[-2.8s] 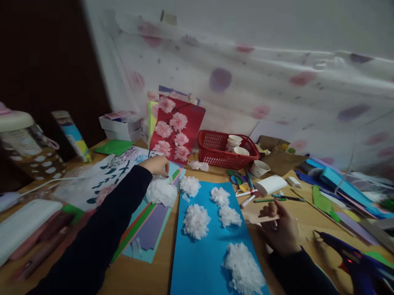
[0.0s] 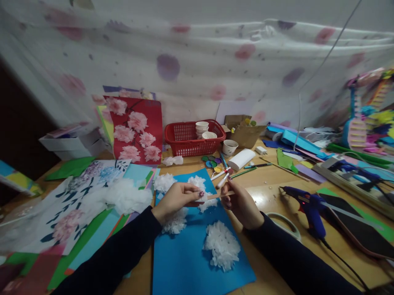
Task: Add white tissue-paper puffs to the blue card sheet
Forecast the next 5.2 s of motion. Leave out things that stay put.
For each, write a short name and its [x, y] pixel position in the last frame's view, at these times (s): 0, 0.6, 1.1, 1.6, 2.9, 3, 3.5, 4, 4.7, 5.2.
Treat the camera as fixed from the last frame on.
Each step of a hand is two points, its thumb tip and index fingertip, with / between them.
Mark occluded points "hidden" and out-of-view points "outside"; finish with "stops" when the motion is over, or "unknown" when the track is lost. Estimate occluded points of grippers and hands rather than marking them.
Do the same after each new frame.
wooden craft stick: [220, 195] [220, 194] [222, 192] [225, 188] [222, 191] [224, 192] [232, 197] [235, 197] [228, 204] [216, 203]
small white tissue piece: [204, 197] [205, 196] [206, 196] [199, 188] [203, 196] [204, 197] [205, 201] [214, 201] [214, 201] hidden
left hand: [206, 195]/[202, 195] [205, 196]/[206, 200] [208, 197]/[208, 200] [202, 193]/[201, 192] [206, 197]/[206, 194] [207, 198]/[205, 194] [208, 201]/[207, 199] [211, 203]/[216, 201] [210, 201]/[214, 199] [182, 190]/[191, 189]
right hand: [228, 178]/[225, 194] [229, 178]/[230, 193] [231, 177]/[231, 191] [238, 173]/[237, 188] [235, 175]/[234, 191] [237, 174]/[235, 190] [244, 173]/[240, 196] [249, 174]/[240, 198] [239, 184]/[230, 206] [216, 180]/[220, 202]

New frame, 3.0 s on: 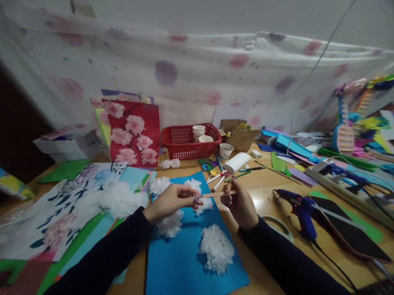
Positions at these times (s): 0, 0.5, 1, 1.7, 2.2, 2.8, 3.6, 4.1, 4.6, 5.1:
wooden craft stick: [219, 194] [227, 200] [230, 199] [222, 206] [211, 206] [224, 205] [229, 195] [216, 200] [221, 204] [221, 202]
small white tissue piece: [199, 200] [200, 203] [209, 204] [209, 204] hidden hidden hidden hidden hidden hidden
left hand: [202, 201]/[200, 197] [203, 204]/[203, 202] [207, 206]/[211, 204] [205, 204]/[209, 201] [178, 193]/[187, 192] [156, 178]/[160, 176] [139, 180]/[137, 180] [198, 201]/[198, 201] [197, 200]/[200, 197] [203, 207]/[205, 204]
right hand: [232, 177]/[230, 193] [239, 176]/[234, 199] [243, 177]/[235, 200] [233, 186]/[224, 209] [211, 182]/[215, 204] [238, 178]/[234, 205] [234, 175]/[238, 193] [228, 178]/[227, 198] [231, 178]/[233, 199] [233, 176]/[232, 199]

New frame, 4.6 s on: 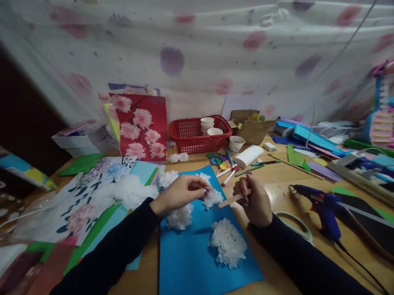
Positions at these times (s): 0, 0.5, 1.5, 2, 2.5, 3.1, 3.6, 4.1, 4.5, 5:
small white tissue piece: [210, 195] [214, 201] [217, 204] [220, 209] [222, 210] [221, 213] [219, 210] [212, 204] [213, 206] [215, 203]
left hand: [207, 194]/[211, 192] [213, 201]/[216, 198] [219, 203]/[220, 203] [225, 214]/[221, 211] [225, 211]/[220, 214] [226, 216]/[225, 215] [224, 213]/[222, 213] [212, 203]/[209, 202] [215, 207]/[213, 209] [213, 202]/[214, 205]
right hand: [244, 172]/[247, 195] [246, 170]/[245, 194] [244, 172]/[246, 193] [249, 170]/[250, 192] [248, 170]/[253, 192] [244, 172]/[249, 192] [247, 170]/[248, 192] [241, 172]/[238, 196] [238, 174]/[231, 196] [248, 179]/[240, 204]

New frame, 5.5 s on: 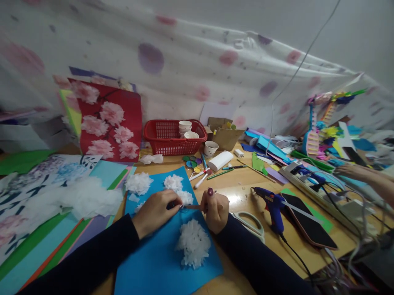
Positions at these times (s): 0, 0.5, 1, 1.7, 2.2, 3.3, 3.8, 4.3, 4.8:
wooden craft stick: [198, 207] [195, 205] [193, 203] [206, 196] [206, 189] [205, 179] [205, 179] [208, 176] [191, 188]
small white tissue piece: hidden hidden hidden hidden hidden hidden [104, 184] [123, 181] [170, 185]
left hand: [179, 204]/[181, 207] [179, 203]/[181, 206] [176, 197]/[181, 203] [172, 196]/[179, 197] [95, 197]/[104, 189] [102, 177]/[111, 173] [103, 184]/[105, 184] [113, 179]/[117, 180] [167, 182]/[168, 179]
right hand: [210, 190]/[200, 212] [208, 191]/[199, 211] [202, 183]/[197, 204] [215, 176]/[207, 198] [216, 171]/[214, 186] [215, 173]/[214, 181] [212, 175]/[213, 180] [221, 174]/[215, 178] [202, 176]/[195, 186]

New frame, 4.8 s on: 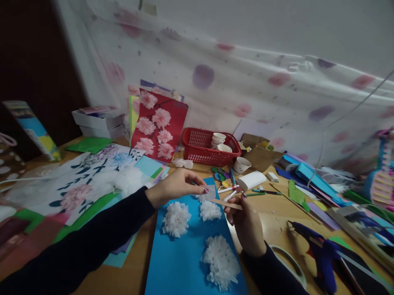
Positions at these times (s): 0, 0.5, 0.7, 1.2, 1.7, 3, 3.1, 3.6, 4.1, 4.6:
wooden craft stick: [225, 203] [228, 207] [227, 209] [230, 208] [241, 208] [237, 215] [237, 214] [230, 219] [231, 214] [229, 223]
small white tissue piece: [207, 194] [209, 201] [210, 204] [210, 203] [213, 203] [214, 216] [214, 216] [207, 216] stops
left hand: [207, 191]/[206, 188] [213, 202]/[211, 198] [215, 203]/[212, 201] [216, 197]/[212, 205] [215, 206]/[211, 204] [216, 226]/[220, 218] [218, 221]/[219, 217] [206, 216]/[208, 216] [206, 217]/[209, 220] [206, 218]/[208, 221]
right hand: [241, 194]/[229, 202] [242, 195]/[233, 205] [242, 196]/[233, 208] [244, 197]/[236, 206] [257, 196]/[253, 209] [255, 198]/[249, 213] [255, 197]/[250, 213] [250, 198]/[239, 218] [256, 198]/[240, 216] [246, 209]/[233, 228]

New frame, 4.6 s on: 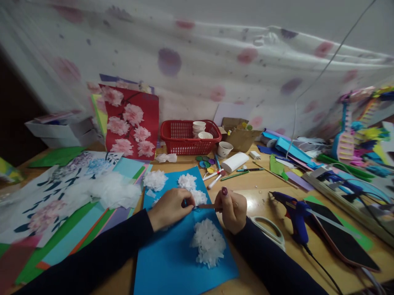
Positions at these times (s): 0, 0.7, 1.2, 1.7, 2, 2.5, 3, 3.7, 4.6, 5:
wooden craft stick: [211, 206] [206, 202] [220, 196] [218, 198] [218, 197] [218, 198] [217, 198] [217, 198] [206, 207] [209, 208]
small white tissue piece: hidden hidden hidden hidden hidden hidden hidden [127, 176] [186, 213] [187, 214]
left hand: [192, 206]/[194, 208] [175, 204]/[186, 204] [159, 185]/[169, 185] [124, 188]/[127, 185] [123, 184]/[128, 182] [127, 179]/[127, 180] [127, 178]/[129, 177] [129, 172]/[128, 171] [186, 212]/[194, 195] [186, 210]/[193, 197]
right hand: [224, 190]/[215, 210] [215, 182]/[212, 202] [235, 176]/[227, 194] [233, 176]/[228, 195] [232, 176]/[228, 197] [234, 175]/[228, 195] [233, 175]/[227, 195] [232, 176]/[228, 196] [216, 181]/[215, 200] [219, 181]/[219, 200]

